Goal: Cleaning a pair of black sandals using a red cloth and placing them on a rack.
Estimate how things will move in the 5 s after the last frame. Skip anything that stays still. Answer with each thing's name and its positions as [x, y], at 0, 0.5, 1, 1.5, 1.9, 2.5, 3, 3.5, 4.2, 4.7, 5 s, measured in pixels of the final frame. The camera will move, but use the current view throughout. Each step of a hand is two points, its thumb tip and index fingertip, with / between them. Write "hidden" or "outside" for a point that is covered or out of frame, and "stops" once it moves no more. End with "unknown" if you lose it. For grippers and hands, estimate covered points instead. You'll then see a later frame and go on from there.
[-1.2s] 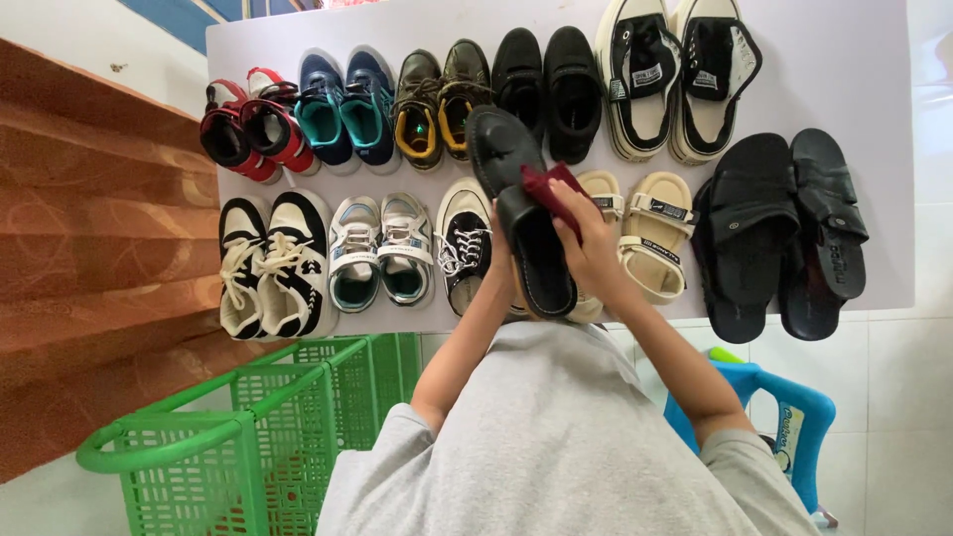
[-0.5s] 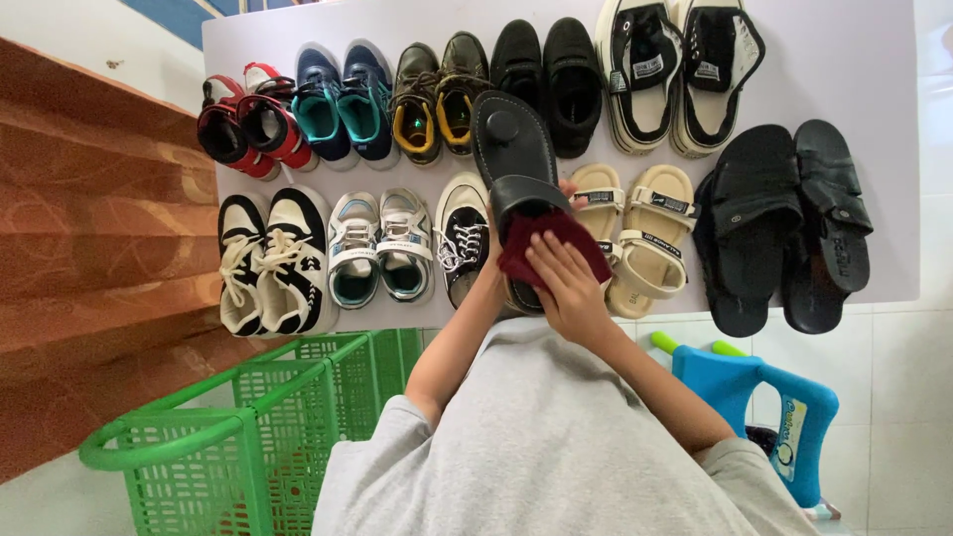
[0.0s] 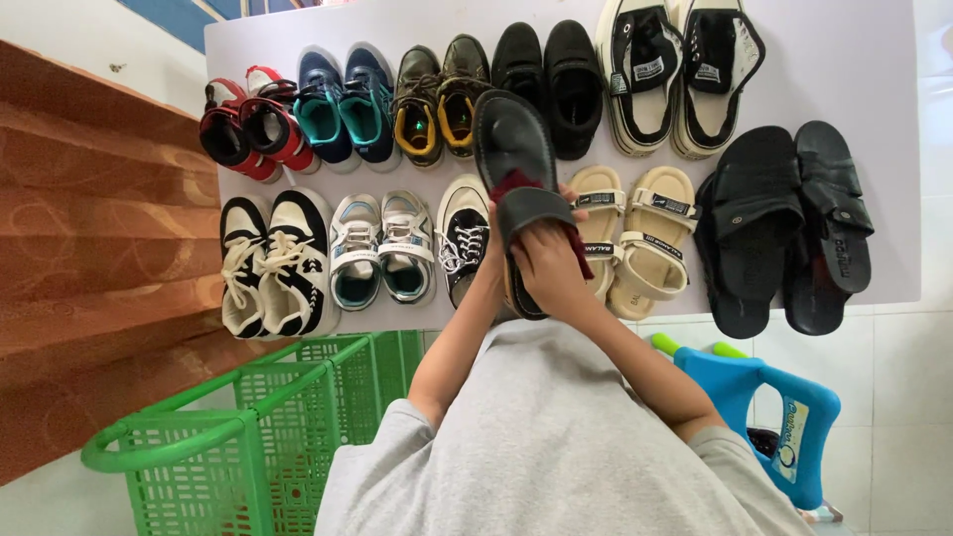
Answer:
black toe-post sandal: [526, 198] [519, 183] [523, 190] [534, 192] [538, 186] [509, 196] [527, 214] [555, 233] [562, 234] [553, 241] [561, 229]
dark red cloth: [545, 223] [539, 282] [559, 241] [584, 246] [554, 235] [540, 273] [681, 208] [628, 135] [629, 128] [589, 161] [606, 131]
left hand: [485, 200]/[559, 181] [479, 174]/[558, 166] [490, 172]/[528, 175] [518, 180]/[533, 181] [530, 195]/[551, 195] [479, 213]/[543, 165] [507, 209]/[582, 195] [504, 248]/[606, 248] [514, 249]/[613, 253] [505, 241]/[607, 229] [492, 239]/[593, 214]
right hand: [518, 247]/[514, 212] [537, 306]/[513, 302] [549, 280]/[567, 242] [582, 265]/[598, 236] [548, 275]/[547, 244] [547, 311]/[537, 285] [720, 228]/[706, 201] [600, 188]/[604, 149] [615, 173]/[616, 137] [558, 212]/[548, 182] [586, 184]/[586, 148]

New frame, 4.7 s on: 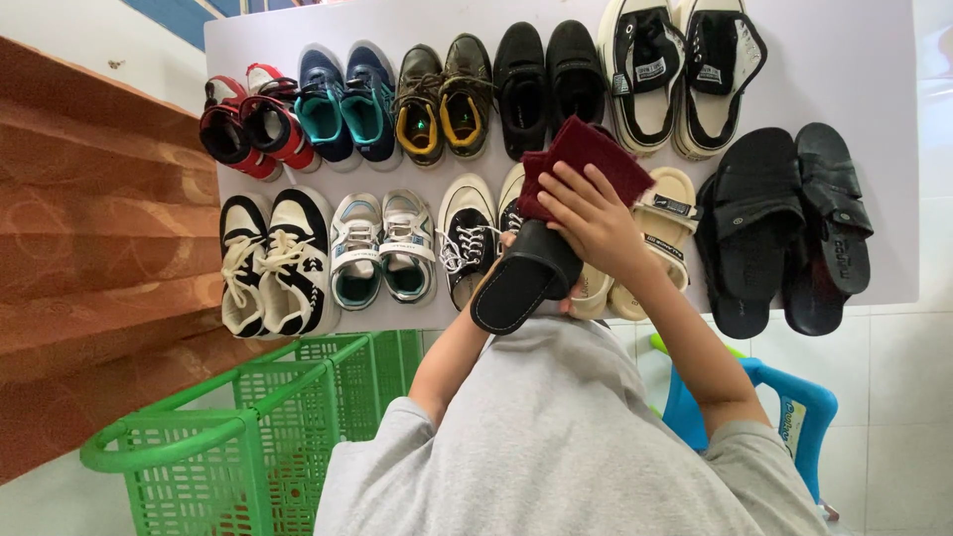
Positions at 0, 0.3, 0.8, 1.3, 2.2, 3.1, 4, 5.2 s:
black toe-post sandal: [548, 246] [556, 234] [526, 215] [553, 222] [523, 254] outside outside outside
dark red cloth: [584, 167] [600, 137] [623, 264] [578, 303] [587, 297] [387, 520] [366, 508] [529, 366]
left hand: [499, 246]/[602, 235] [487, 244]/[588, 219] [484, 243]/[577, 197] [525, 259]/[579, 236] [517, 296]/[496, 287] outside outside [449, 408]/[400, 405]
right hand: [553, 217]/[543, 188] [580, 190]/[581, 154] [632, 224]/[625, 227] [585, 267]/[580, 250] [577, 259]/[572, 248] [356, 504]/[320, 485] [311, 511]/[289, 489] [480, 375]/[479, 335]

